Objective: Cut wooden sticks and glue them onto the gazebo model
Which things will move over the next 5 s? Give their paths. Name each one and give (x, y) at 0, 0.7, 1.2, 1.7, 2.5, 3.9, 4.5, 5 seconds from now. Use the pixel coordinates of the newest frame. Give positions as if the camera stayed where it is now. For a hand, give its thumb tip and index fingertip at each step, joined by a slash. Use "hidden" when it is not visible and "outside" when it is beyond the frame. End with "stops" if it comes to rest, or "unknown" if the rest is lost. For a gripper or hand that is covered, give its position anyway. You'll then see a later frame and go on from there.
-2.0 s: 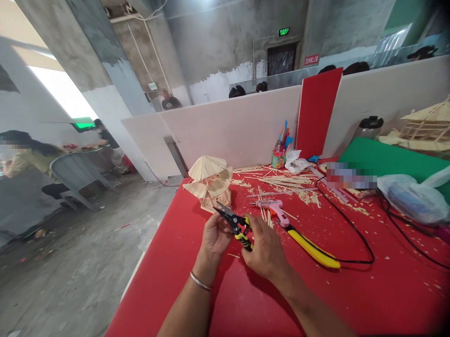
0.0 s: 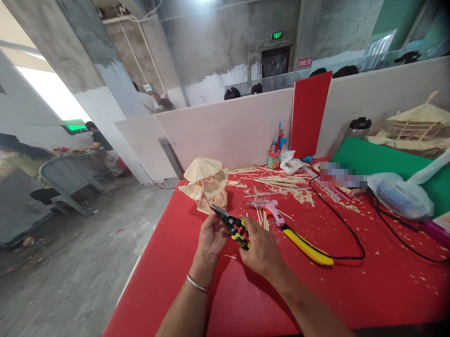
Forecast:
black and yellow cutting pliers: (236, 228) (241, 235) (241, 254) stops
short wooden stick piece: (214, 213) (209, 207) (222, 212) (239, 221) (242, 219) (241, 220) (205, 196) (204, 194)
left hand: (221, 211)/(222, 209) (208, 206)/(205, 208) (224, 209)/(222, 214) (239, 216)/(235, 222) (239, 217)/(238, 217) (240, 217)/(239, 221) (205, 207)/(205, 201) (207, 207)/(207, 198)
right hand: (246, 244)/(239, 218) (246, 247)/(247, 220) (238, 229)/(238, 223) (243, 225)/(241, 223) (246, 223)/(243, 224) (246, 225)/(241, 222) (209, 200)/(205, 199) (207, 196)/(203, 195)

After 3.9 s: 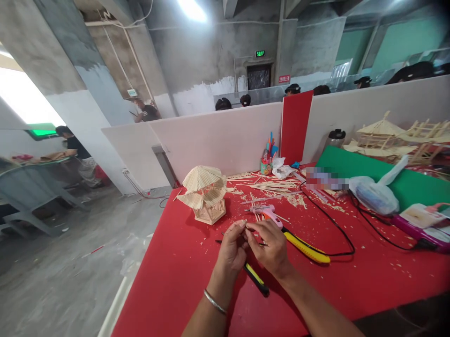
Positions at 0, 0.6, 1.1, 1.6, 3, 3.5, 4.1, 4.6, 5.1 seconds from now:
short wooden stick piece: (246, 227) (208, 205) stops
left hand: (245, 223)/(243, 227) (208, 216)/(207, 209) (210, 216)/(207, 206) stops
right hand: (251, 231)/(246, 228) (212, 208)/(208, 207) (210, 204)/(205, 203) stops

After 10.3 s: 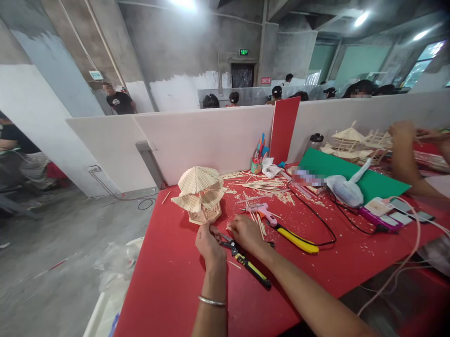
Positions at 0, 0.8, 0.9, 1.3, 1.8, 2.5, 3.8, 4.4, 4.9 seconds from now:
black and yellow cutting pliers: (241, 256) (241, 256) (241, 256) (241, 256) (241, 256) (241, 256) (246, 262) (246, 269) (246, 269)
short wooden stick piece: hidden hidden hidden hidden hidden hidden (230, 235) (221, 231) (214, 227)
long wooden stick: hidden (255, 185) (254, 185) (254, 185) (225, 208) (223, 232) (218, 250) (208, 264) (210, 262)
left hand: (210, 221)/(213, 222) (227, 219)/(224, 216) (228, 219)/(226, 216) (228, 220)/(227, 219) (227, 217)/(227, 214) (212, 220)/(213, 218) (222, 238)/(217, 241) (211, 235)/(210, 239) (216, 234)/(214, 238)
right hand: (232, 226)/(231, 232) (246, 195)/(247, 194) (249, 192)/(251, 188) (251, 189)/(253, 184) (233, 206)/(229, 207) (240, 240)/(240, 252) (246, 275)/(249, 251) (228, 237)/(226, 233) (216, 228)/(215, 228)

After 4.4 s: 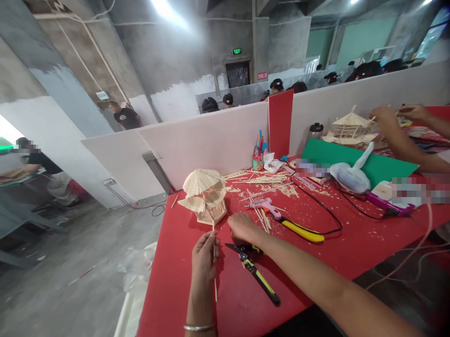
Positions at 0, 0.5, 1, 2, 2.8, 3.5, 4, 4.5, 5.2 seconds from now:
black and yellow cutting pliers: (252, 261) (252, 261) (252, 261) (252, 261) (252, 261) (251, 258) (259, 265) (245, 240) (247, 239)
short wooden stick piece: (226, 227) (219, 224) (223, 223) (223, 222) (229, 230) (234, 236) (234, 236) hidden hidden
long wooden stick: (214, 257) (216, 255) (221, 253) (223, 250) (221, 253) (219, 260) (220, 259) stops
left hand: (216, 232)/(216, 235) (221, 230)/(220, 234) (223, 230)/(224, 232) (226, 229)/(228, 232) (223, 229)/(226, 236) (221, 229)/(224, 231) (220, 230)/(223, 230) (222, 230)/(225, 234) (227, 232)/(229, 238)
right hand: (234, 233)/(232, 230) (221, 225)/(221, 225) (220, 224)/(222, 219) (221, 223)/(223, 217) (230, 233)/(233, 235) (258, 273)/(258, 259) (270, 270)/(251, 275) (256, 259)/(238, 225) (257, 250)/(248, 239)

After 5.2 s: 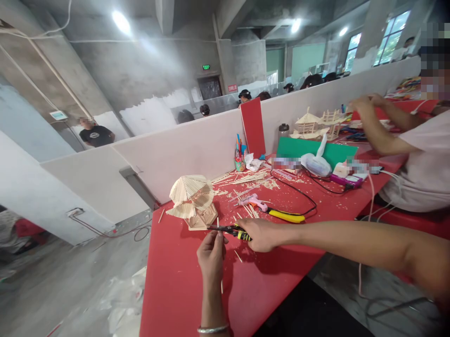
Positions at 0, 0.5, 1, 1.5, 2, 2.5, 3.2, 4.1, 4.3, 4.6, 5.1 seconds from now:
black and yellow cutting pliers: (240, 233) (244, 232) (245, 233) (246, 233) (248, 235) (248, 235) (246, 237) (251, 241) (249, 244) (244, 240) (245, 239)
long wooden stick: (220, 255) (222, 255) (224, 258) (225, 260) (221, 261) (222, 259) (220, 256) (217, 249) (215, 244) (218, 242) (223, 239)
left hand: (221, 230)/(224, 237) (223, 232)/(226, 237) (224, 234)/(226, 240) (224, 234)/(226, 238) (224, 233)/(227, 238) (226, 233)/(229, 240) (225, 232)/(227, 245) (219, 232)/(220, 233) (220, 231)/(219, 230) (222, 234)/(223, 231) (225, 220)/(215, 214)
right hand: (251, 243)/(242, 235) (255, 241)/(241, 231) (255, 242)/(241, 232) (256, 242)/(243, 233) (259, 244)/(247, 237) (254, 245)/(248, 236) (252, 248)/(247, 237) (265, 258)/(246, 256) (262, 254)/(244, 257) (256, 249)/(238, 253) (258, 249)/(237, 254)

